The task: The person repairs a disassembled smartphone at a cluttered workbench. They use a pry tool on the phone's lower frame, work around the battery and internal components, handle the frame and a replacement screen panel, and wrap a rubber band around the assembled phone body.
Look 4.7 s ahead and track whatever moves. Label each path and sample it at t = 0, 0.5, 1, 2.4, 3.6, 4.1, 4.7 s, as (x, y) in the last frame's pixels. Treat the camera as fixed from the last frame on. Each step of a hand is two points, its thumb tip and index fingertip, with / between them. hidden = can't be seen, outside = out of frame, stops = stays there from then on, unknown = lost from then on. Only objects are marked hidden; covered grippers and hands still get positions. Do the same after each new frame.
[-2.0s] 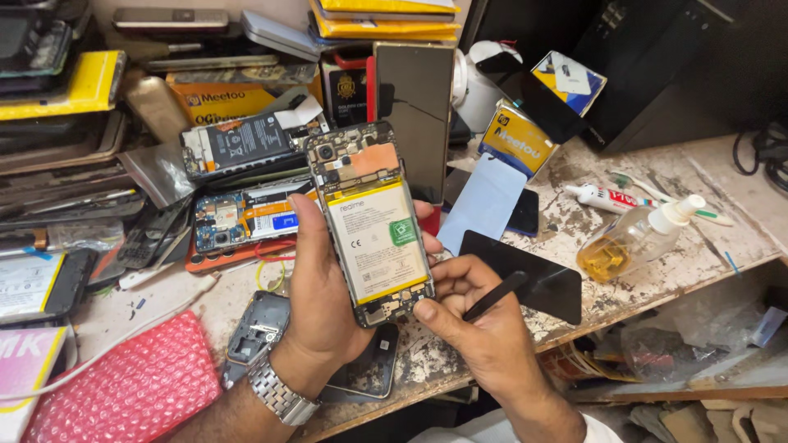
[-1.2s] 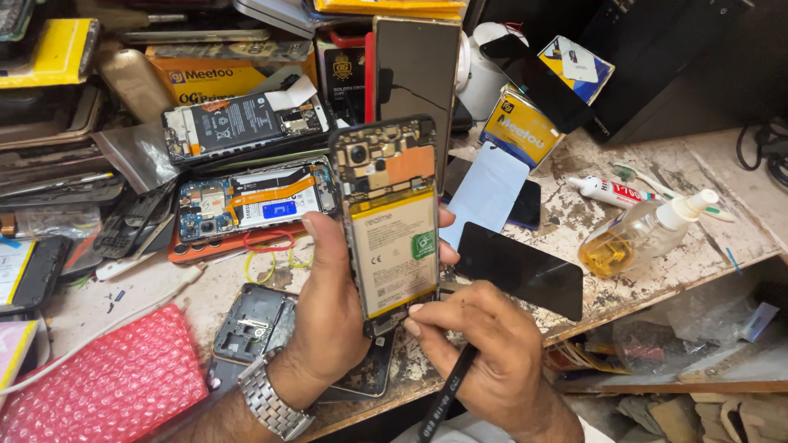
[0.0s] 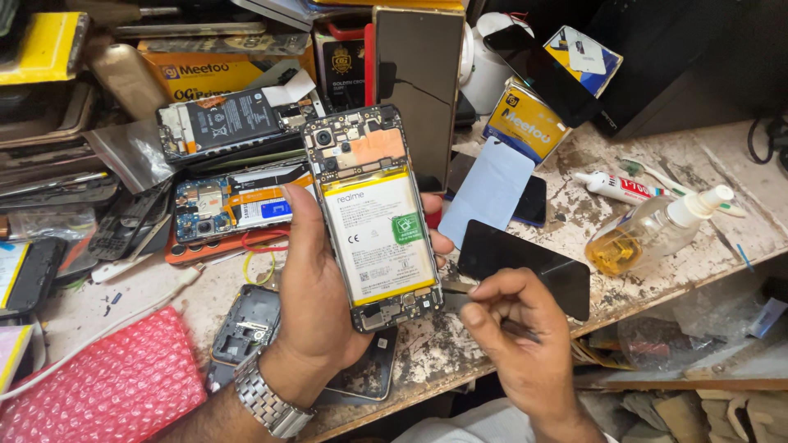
opened Realme smartphone with exposed battery: (372, 219) (158, 240) outside hidden hidden hidden hidden
black tweezer-style pry tool: (517, 327) (304, 352) outside stops
small black phone module with flex cable: (378, 316) (167, 356) outside hidden hidden hidden hidden
left hand: (285, 185)/(412, 182) (22, 208)/(210, 195) outside unknown
right hand: (467, 311)/(478, 296) (312, 368)/(324, 348) outside unknown

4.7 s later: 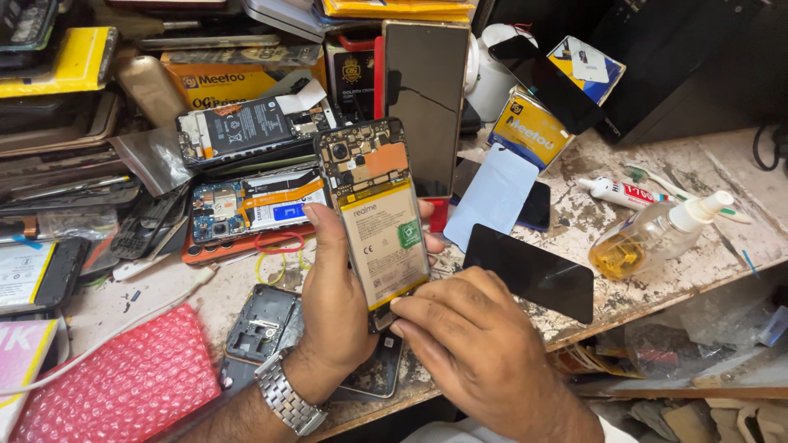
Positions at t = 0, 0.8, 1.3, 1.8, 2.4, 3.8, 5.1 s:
opened Realme smartphone with exposed battery: (378, 224) (456, 236) (461, 215) (440, 181) (418, 134) (241, 199) (119, 192)
small black phone module with flex cable: (385, 317) (449, 329) (462, 316) (484, 293) (480, 262) hidden outside
left hand: (307, 198)/(415, 197) (405, 220)/(468, 203) (401, 191)/(487, 195) (367, 147)/(475, 151) (341, 94)/(459, 107) (154, 170)/(278, 164) outside/(165, 146)
right hand: (399, 333)/(398, 304) (460, 344)/(478, 321) (479, 326)/(481, 308) (481, 323)/(490, 300) (497, 270)/(498, 258) (272, 323)/(243, 280) (89, 240)/(78, 175)

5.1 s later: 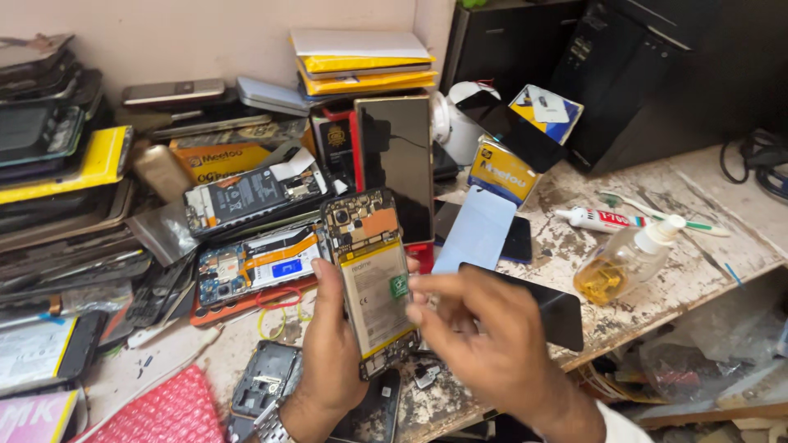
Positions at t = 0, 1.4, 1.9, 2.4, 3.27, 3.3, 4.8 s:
opened Realme smartphone with exposed battery: (373, 283) (374, 286) (371, 288) (374, 290) (363, 290) (362, 291) (334, 285)
left hand: (309, 264)/(388, 252) (333, 263)/(393, 257) (331, 259)/(400, 271) (338, 264)/(402, 272) (325, 259)/(378, 244) (325, 258)/(377, 244) (282, 247)/(352, 232)
right hand: (417, 314)/(420, 284) (379, 269)/(383, 251) (376, 269)/(369, 248) (379, 270)/(384, 252) (373, 280)/(355, 249) (373, 280)/(355, 248) (377, 286)/(351, 250)

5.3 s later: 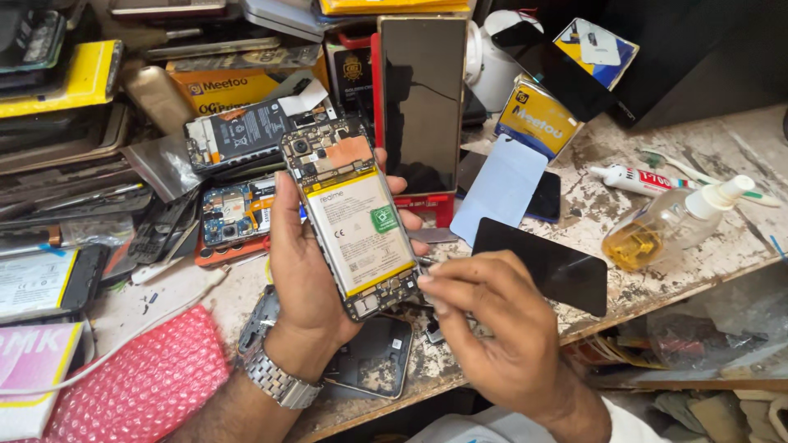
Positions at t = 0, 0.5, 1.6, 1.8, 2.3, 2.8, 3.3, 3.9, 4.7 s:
opened Realme smartphone with exposed battery: (353, 219) (361, 230) (352, 243) (347, 247) (342, 257) (345, 261) stops
left hand: (273, 176)/(379, 153) (288, 185)/(388, 163) (282, 207)/(376, 195) (283, 212)/(377, 207) (285, 230)/(368, 215) (286, 229)/(370, 216) (280, 227)/(366, 212) (278, 230)/(359, 208) (284, 226)/(370, 206)
right hand: (439, 298)/(429, 277) (403, 328)/(396, 305) (400, 318)/(403, 303) (396, 326)/(393, 307) (384, 336)/(383, 318) (393, 331)/(393, 318) (393, 343)/(385, 323) (391, 344)/(385, 326) (406, 330)/(401, 310)

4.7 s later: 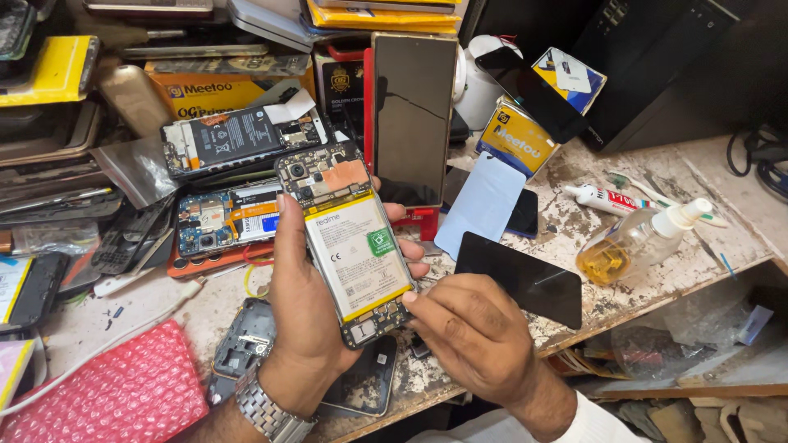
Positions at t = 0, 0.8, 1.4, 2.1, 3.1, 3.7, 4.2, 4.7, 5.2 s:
opened Realme smartphone with exposed battery: (348, 244) (341, 240) (347, 240) (336, 242) (351, 250) (345, 253) (341, 256) (341, 261) (344, 269)
small black phone module with flex cable: (420, 348) (420, 348) (420, 348) (409, 344) (364, 333) (342, 328) (336, 329) (333, 344) (332, 355)
left hand: (280, 200)/(375, 184) (273, 201)/(368, 183) (283, 206)/(374, 189) (270, 206)/(359, 188) (293, 212)/(379, 202) (288, 213)/(372, 203) (281, 217)/(363, 210) (287, 223)/(361, 220) (295, 228)/(368, 229)
right hand: (410, 321)/(409, 296) (444, 324)/(449, 309) (422, 359)/(419, 330) (414, 358)/(420, 331) (383, 338)/(376, 324) (363, 339)/(359, 318) (373, 353)/(352, 331) (358, 352)/(352, 326) (358, 357)/(362, 334)

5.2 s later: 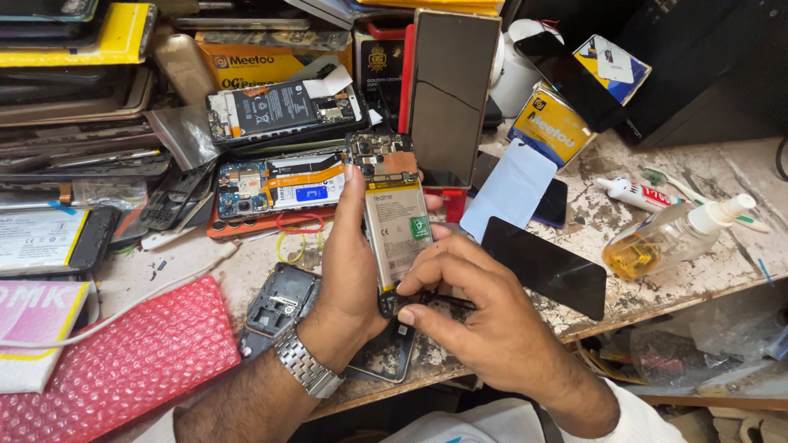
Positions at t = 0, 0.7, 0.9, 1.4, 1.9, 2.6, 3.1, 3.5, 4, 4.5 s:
opened Realme smartphone with exposed battery: (393, 224) (398, 230) (399, 230) (402, 230) (399, 230) (398, 230) (403, 232) (400, 237) stops
small black phone module with flex cable: (392, 302) (393, 308) (393, 309) (393, 309) (385, 309) (383, 307) (383, 306) (383, 302) (382, 310) (379, 314)
left hand: (345, 172)/(420, 183) (353, 175)/(424, 189) (354, 174)/(426, 187) (355, 176)/(426, 190) (353, 174)/(422, 186) (354, 173)/(422, 186) (358, 174)/(427, 188) (355, 180)/(420, 186) (358, 180)/(426, 191) (364, 181)/(430, 200)
right hand: (406, 318)/(411, 294) (419, 310)/(419, 298) (411, 314)/(409, 292) (415, 315)/(410, 296) (403, 318)/(396, 302) (407, 314)/(393, 293) (406, 312)/(396, 298) (401, 303)/(391, 283) (396, 322)/(396, 297) (397, 316)/(395, 301)

